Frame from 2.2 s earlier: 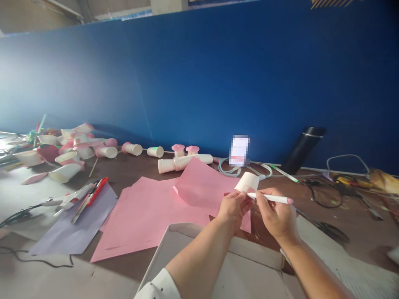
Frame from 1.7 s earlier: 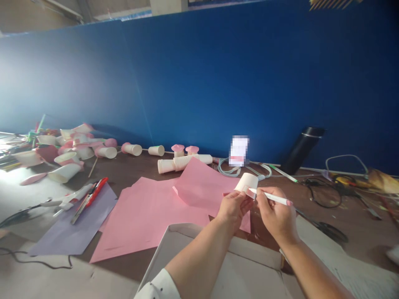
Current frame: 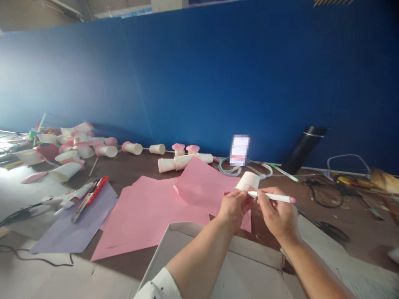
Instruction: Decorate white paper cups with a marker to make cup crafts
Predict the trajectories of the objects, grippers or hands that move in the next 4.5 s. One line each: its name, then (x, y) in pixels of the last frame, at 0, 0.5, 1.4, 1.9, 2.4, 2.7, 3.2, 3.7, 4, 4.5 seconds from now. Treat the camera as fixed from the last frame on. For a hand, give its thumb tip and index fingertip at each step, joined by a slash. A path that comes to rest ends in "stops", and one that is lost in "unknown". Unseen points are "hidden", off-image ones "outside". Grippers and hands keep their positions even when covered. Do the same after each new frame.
white paper cup with pink drawing: (249, 183) (252, 182) (249, 181) (249, 182) (249, 184) (249, 185) (249, 185) (248, 181) (246, 178) (245, 169)
white marker with pink end: (272, 197) (270, 196) (271, 196) (273, 196) (274, 196) (274, 195) (274, 195) (272, 195) (267, 191) (261, 178)
left hand: (248, 188)/(250, 193) (244, 188)/(248, 190) (247, 188)/(248, 190) (247, 189)/(249, 191) (248, 189)/(248, 193) (249, 189)/(248, 194) (248, 190)/(249, 194) (248, 188)/(249, 191) (246, 184)/(246, 187) (246, 174)/(246, 175)
right hand: (258, 192)/(259, 194) (256, 192)/(257, 193) (258, 191)/(259, 193) (259, 191)/(261, 192) (261, 189)/(262, 191) (261, 189)/(263, 190) (261, 189)/(263, 190) (260, 191)/(261, 188) (257, 187)/(257, 185) (254, 175)/(254, 175)

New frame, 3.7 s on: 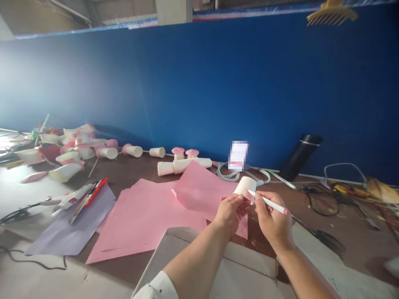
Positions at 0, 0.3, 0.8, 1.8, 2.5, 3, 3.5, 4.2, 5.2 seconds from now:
white paper cup with pink drawing: (246, 188) (244, 185) (243, 175) (244, 179) stops
white marker with pink end: (269, 202) (263, 198) (259, 185) (261, 190) (259, 193) (259, 193) (261, 192) stops
left hand: (245, 194)/(246, 198) (243, 191)/(244, 193) (244, 180)/(244, 181) (245, 184)/(245, 186) (244, 184)/(243, 187) (245, 185)/(244, 188) (245, 186)/(246, 189) stops
right hand: (257, 197)/(258, 194) (254, 194)/(254, 191) (252, 181)/(251, 181) (253, 186)/(252, 186) (252, 190)/(251, 190) (252, 190)/(251, 190) (254, 189)/(253, 189) (255, 188)/(255, 188) (254, 190)/(253, 192)

